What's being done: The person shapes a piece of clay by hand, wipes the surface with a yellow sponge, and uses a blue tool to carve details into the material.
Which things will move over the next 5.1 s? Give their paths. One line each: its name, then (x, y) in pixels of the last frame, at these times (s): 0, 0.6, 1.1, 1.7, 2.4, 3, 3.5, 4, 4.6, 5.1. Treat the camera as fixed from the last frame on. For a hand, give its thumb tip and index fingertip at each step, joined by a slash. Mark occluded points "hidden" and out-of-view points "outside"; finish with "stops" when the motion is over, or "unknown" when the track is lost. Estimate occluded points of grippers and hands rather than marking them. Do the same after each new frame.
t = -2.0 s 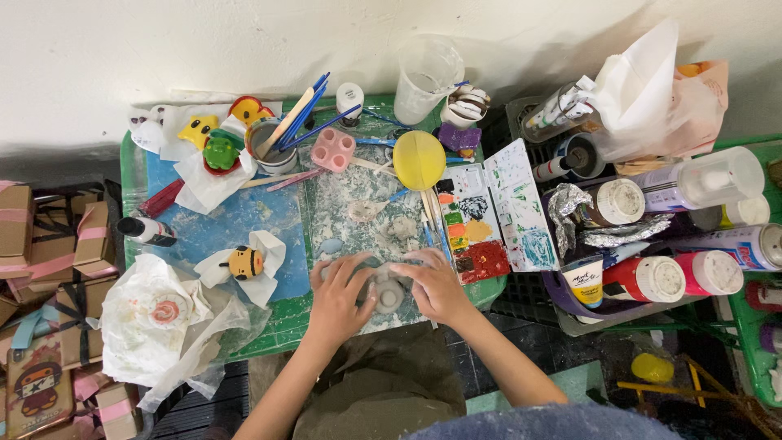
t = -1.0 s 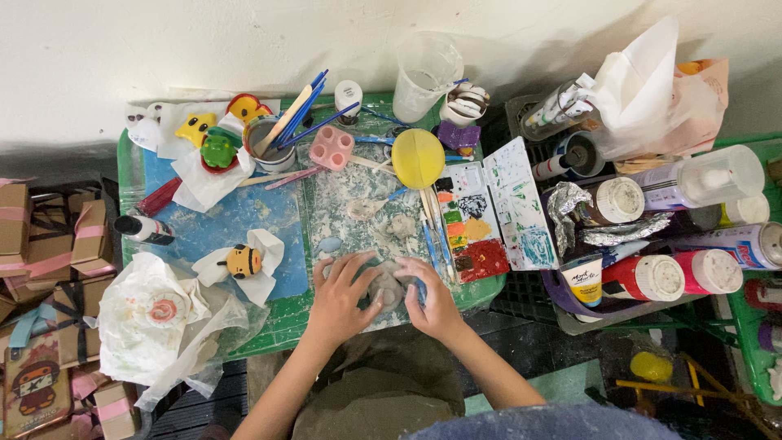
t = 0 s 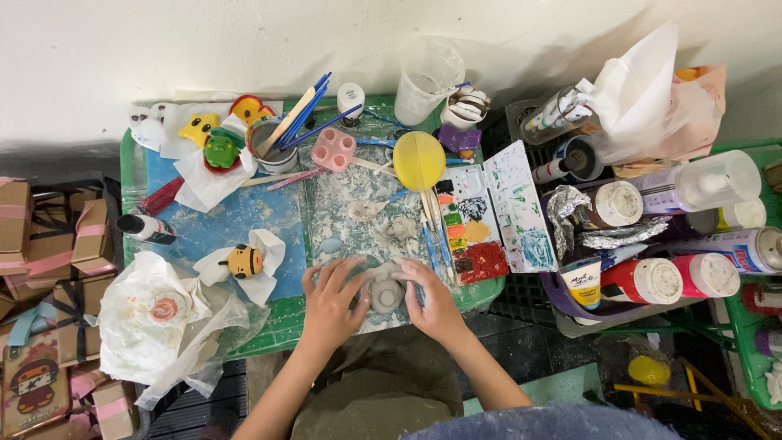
slim blue sculpting tool with white ends: (417, 275) (417, 275) hidden hidden hidden (419, 277) (439, 282) (421, 278) stops
left hand: (363, 290)/(368, 273) (362, 292)/(370, 274) (360, 299)/(362, 276) (365, 303)/(359, 269) stops
right hand: (407, 283)/(406, 261) (404, 299)/(397, 295) (419, 278)/(426, 262) (413, 287)/(412, 274) (407, 240)/(398, 218) (415, 288)/(423, 266) (446, 278)/(451, 253) (424, 271)/(436, 247) (452, 263)/(463, 244) (448, 260)/(457, 239)

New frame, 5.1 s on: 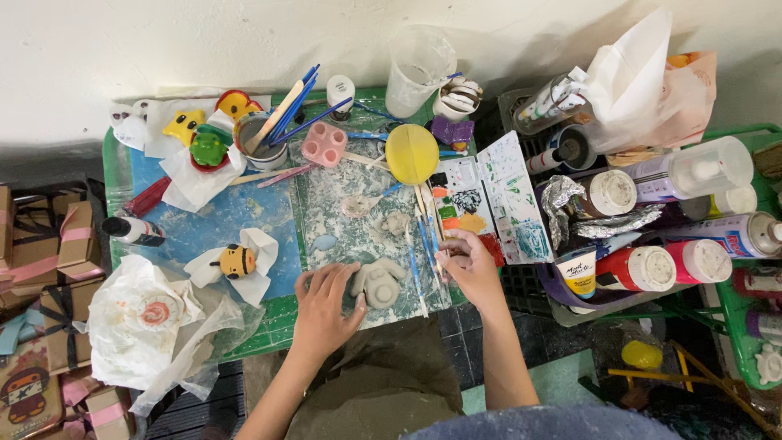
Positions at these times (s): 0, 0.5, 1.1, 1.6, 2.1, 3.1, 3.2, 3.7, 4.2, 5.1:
blue sculpting tool with white arrow tip: (428, 246) (424, 241) (436, 253) (387, 268) (383, 257) (375, 249) (375, 249) (381, 258) (374, 253) (385, 250)
right hand: (440, 254)/(449, 233) (425, 256)/(434, 244) (429, 258)/(430, 254) (380, 278)/(386, 267) (382, 264)/(384, 254) (365, 266)/(378, 257) (366, 264)/(377, 254) (375, 264)/(382, 262) (367, 259)/(375, 255) (375, 252)/(386, 250)

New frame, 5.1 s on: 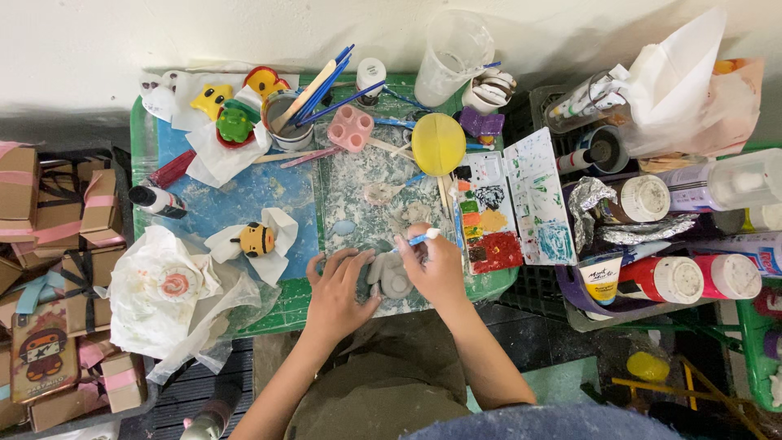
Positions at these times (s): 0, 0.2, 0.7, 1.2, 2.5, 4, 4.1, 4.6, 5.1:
blue sculpting tool with white arrow tip: (415, 241) (407, 253) (446, 239) (419, 257) (425, 250) (395, 266) (404, 263) (389, 283) (454, 261)
right hand: (398, 243)/(408, 241) (394, 254)/(403, 253) (431, 237)/(437, 236) (410, 259)/(414, 251) (401, 253)/(415, 252) (375, 272)/(384, 267) (383, 263)/(393, 262) (370, 281)/(381, 275) (438, 259)/(443, 258)

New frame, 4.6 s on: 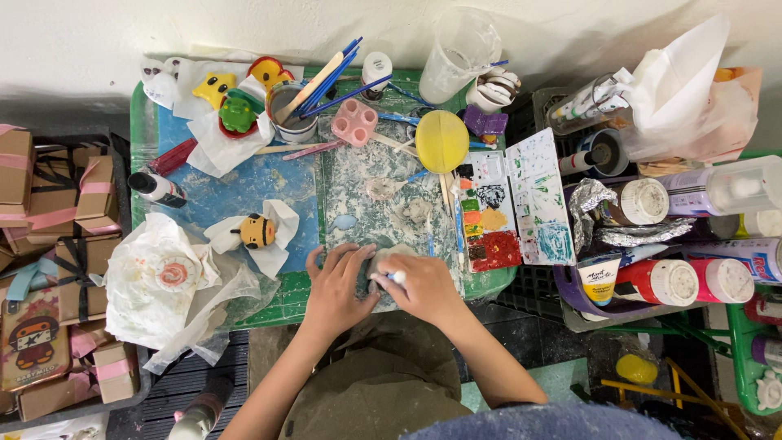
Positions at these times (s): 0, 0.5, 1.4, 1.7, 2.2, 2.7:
blue sculpting tool with white arrow tip: (392, 279) (458, 260) (439, 251) (442, 259) (489, 259) (484, 276)
left hand: (374, 292)/(370, 247) (376, 293)/(371, 248) (380, 290)/(376, 247) (388, 278)/(387, 248) (397, 256)/(396, 247) (415, 225)/(433, 205)
right hand: (374, 277)/(384, 271) (442, 257)/(446, 256) (428, 248)/(427, 247) (432, 256)/(431, 253) (482, 250)/(475, 254) (479, 273)/(479, 269)

